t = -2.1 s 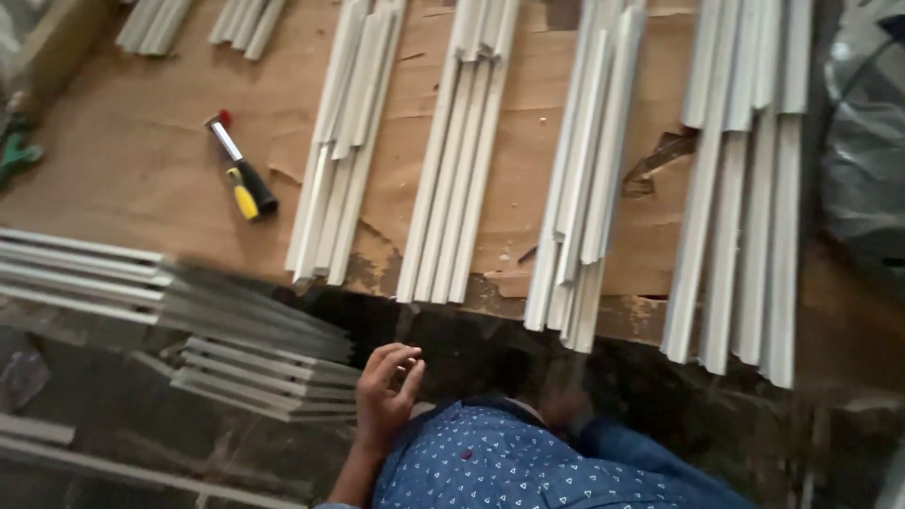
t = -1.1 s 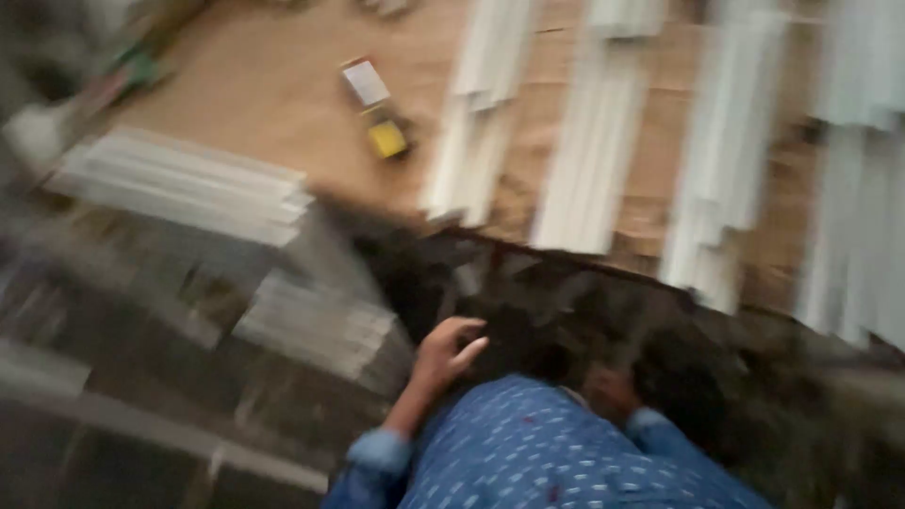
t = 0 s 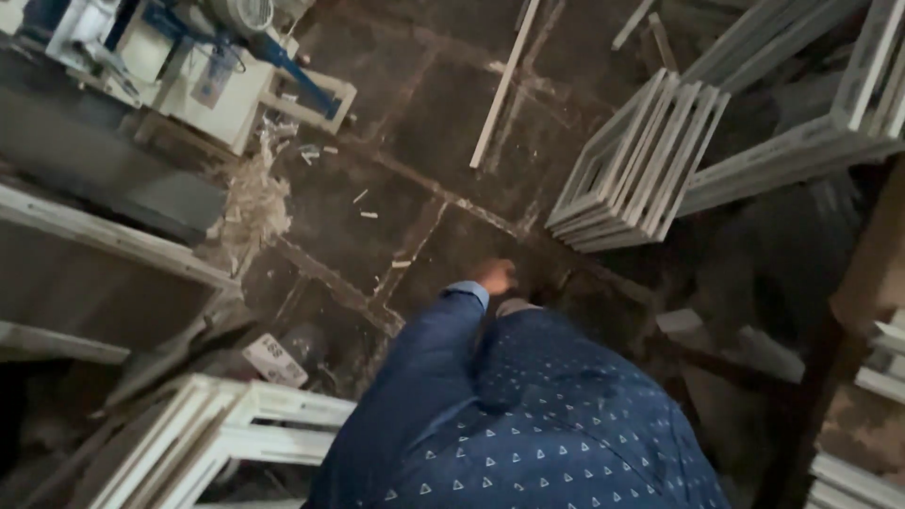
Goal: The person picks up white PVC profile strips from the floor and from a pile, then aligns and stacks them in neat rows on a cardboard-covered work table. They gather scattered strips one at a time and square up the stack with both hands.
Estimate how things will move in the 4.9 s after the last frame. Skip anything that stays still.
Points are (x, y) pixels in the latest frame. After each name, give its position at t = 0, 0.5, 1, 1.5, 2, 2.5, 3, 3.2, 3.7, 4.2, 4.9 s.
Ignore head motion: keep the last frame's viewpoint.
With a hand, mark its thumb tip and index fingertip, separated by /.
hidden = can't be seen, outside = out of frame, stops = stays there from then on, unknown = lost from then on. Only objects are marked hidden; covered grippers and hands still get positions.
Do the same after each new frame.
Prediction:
left hand: (526, 283)/(521, 267) (513, 302)/(510, 289) (600, 286)/(595, 274) (625, 276)/(630, 269) (599, 281)/(613, 286) (610, 295)/(598, 295) (640, 321)/(640, 324) (622, 341)/(623, 344) (643, 438)/(640, 444) outside outside
right hand: (634, 341)/(639, 342) (649, 370)/(652, 370) (638, 458)/(638, 460) (641, 430)/(640, 435) (532, 435)/(533, 440) (619, 404)/(626, 418) (582, 431)/(589, 440) (578, 433)/(576, 438) (546, 500)/(542, 503) outside outside

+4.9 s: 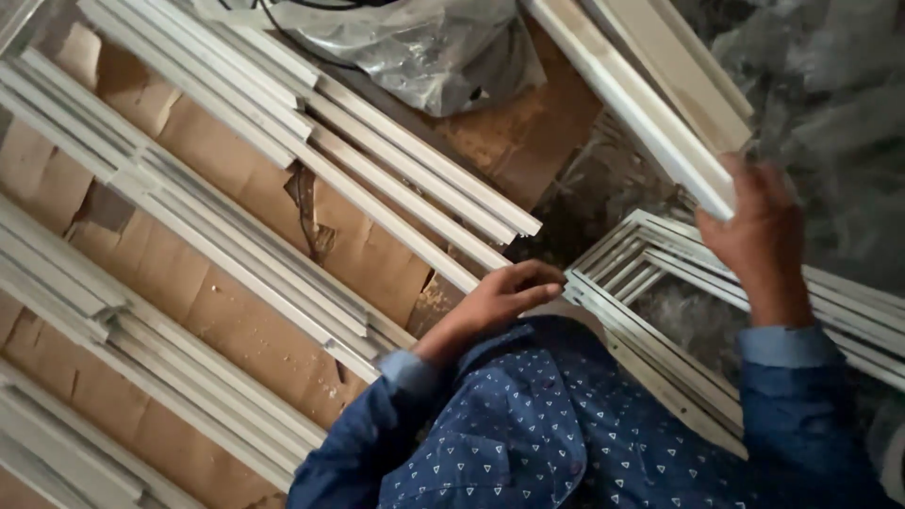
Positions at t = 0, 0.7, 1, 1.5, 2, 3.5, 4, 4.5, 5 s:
white PVC profile strip: (629, 102) (620, 105) (620, 101) (605, 102) (618, 94) (587, 88) (592, 96) (593, 100) (606, 91)
white PVC profile strip: hidden (623, 67) (623, 67) (623, 67) (616, 60) (613, 49) (607, 69) stops
left hand: (553, 294)/(562, 284) (654, 201)/(658, 199) (651, 207)/(661, 191) (642, 210)/(645, 199) (649, 207)/(660, 191) (635, 198)/(637, 189) (633, 202)/(639, 183) (636, 184)/(636, 176) (656, 181)/(638, 162)
right hand: (699, 212)/(720, 161) (700, 170)/(687, 161) (660, 189)/(664, 150) (644, 185)/(644, 157) (670, 171)/(678, 159) (658, 179)/(655, 150) (681, 167)/(651, 145) (686, 178)/(673, 165) (690, 196)/(668, 171)

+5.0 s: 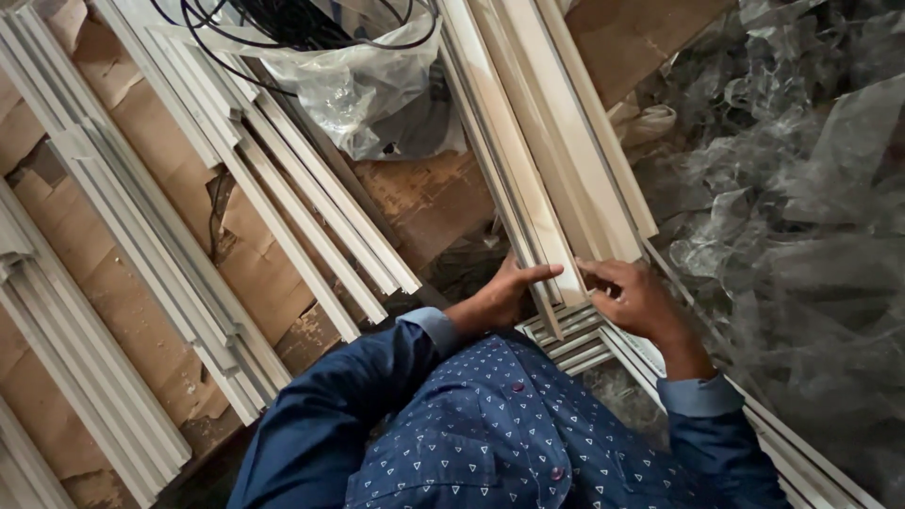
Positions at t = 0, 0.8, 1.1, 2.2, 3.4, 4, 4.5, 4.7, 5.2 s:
white PVC profile strip: (552, 134) (542, 139) (536, 131) (520, 166) stops
white PVC profile strip: hidden (566, 122) (566, 122) (556, 143) (562, 149) (526, 162) (502, 188) stops
white PVC profile strip: hidden hidden hidden hidden hidden (560, 143) (560, 143) (550, 146) (537, 159)
right hand: (592, 292)/(579, 262) (585, 271)/(593, 236) (582, 261)/(583, 221) (585, 262)/(594, 225) (597, 266)/(608, 221) (559, 276)/(578, 239) (553, 285)/(558, 261) (590, 259)/(601, 221) (587, 267)/(589, 225)

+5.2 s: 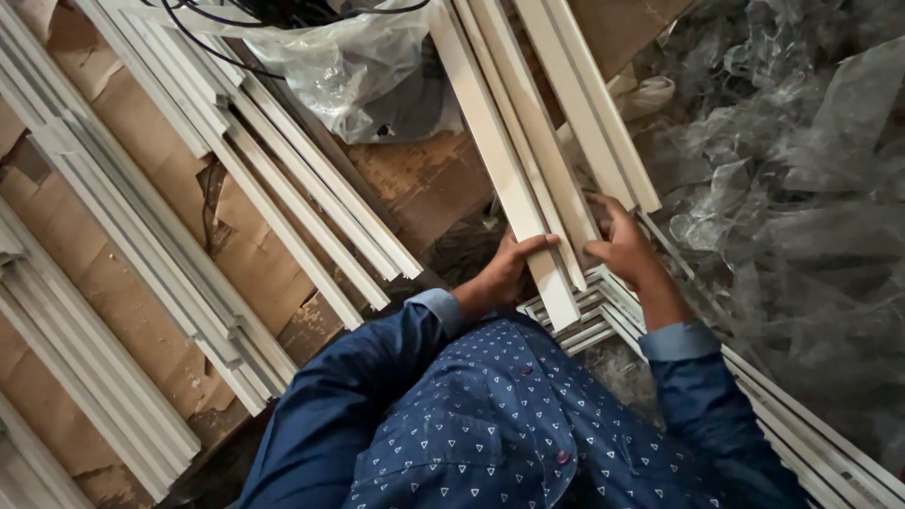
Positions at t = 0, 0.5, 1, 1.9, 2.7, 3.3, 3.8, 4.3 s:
white PVC profile strip: (537, 134) (554, 123) (520, 143) stops
white PVC profile strip: (595, 106) (595, 106) (595, 106) (575, 100) (570, 90) (580, 113) stops
left hand: (552, 239)/(551, 217) (551, 237)/(549, 216) (539, 226)/(550, 213) (549, 234)/(546, 216) stops
right hand: (590, 244)/(590, 201) (584, 235)/(588, 215) (554, 258)/(573, 236) (598, 179)/(638, 143) (604, 187)/(608, 160) (586, 188)/(590, 168) (597, 178)/(607, 166) (588, 183)/(594, 170)

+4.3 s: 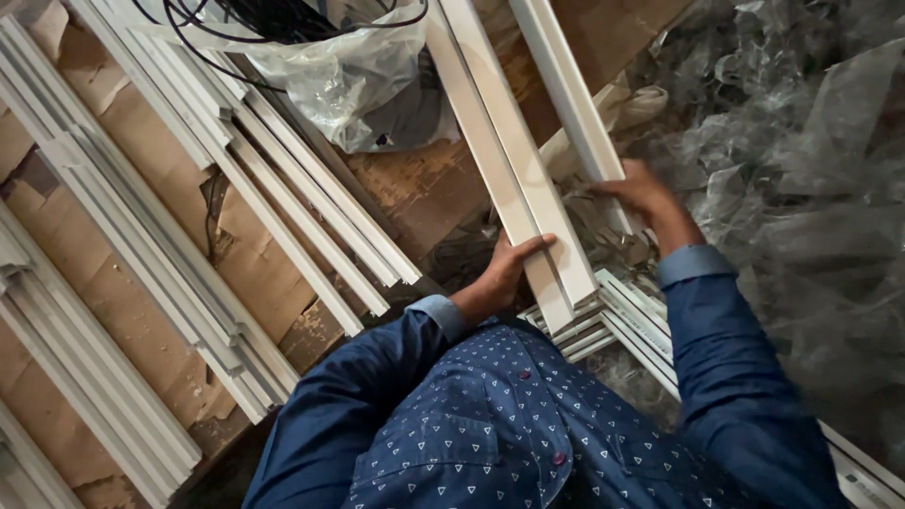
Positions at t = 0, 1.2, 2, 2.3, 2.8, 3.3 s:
white PVC profile strip: (496, 168) (496, 171) (513, 168) (512, 164) (510, 160) (493, 149)
white PVC profile strip: (520, 153) (520, 156) (534, 150) (532, 145) (537, 140) (512, 127)
white PVC profile strip: (577, 113) (543, 135) (557, 138) (553, 134) (550, 122) (524, 118)
left hand: (549, 239)/(543, 222) (549, 240)/(543, 219) (570, 233)/(573, 221) (572, 233)/(580, 227) (534, 244)/(539, 238) (461, 315)/(465, 287)
right hand: (585, 188)/(590, 175) (582, 248)/(596, 217) (578, 266)/(598, 191) (570, 258)/(590, 197) (583, 229)/(609, 182) (494, 262)/(497, 223)

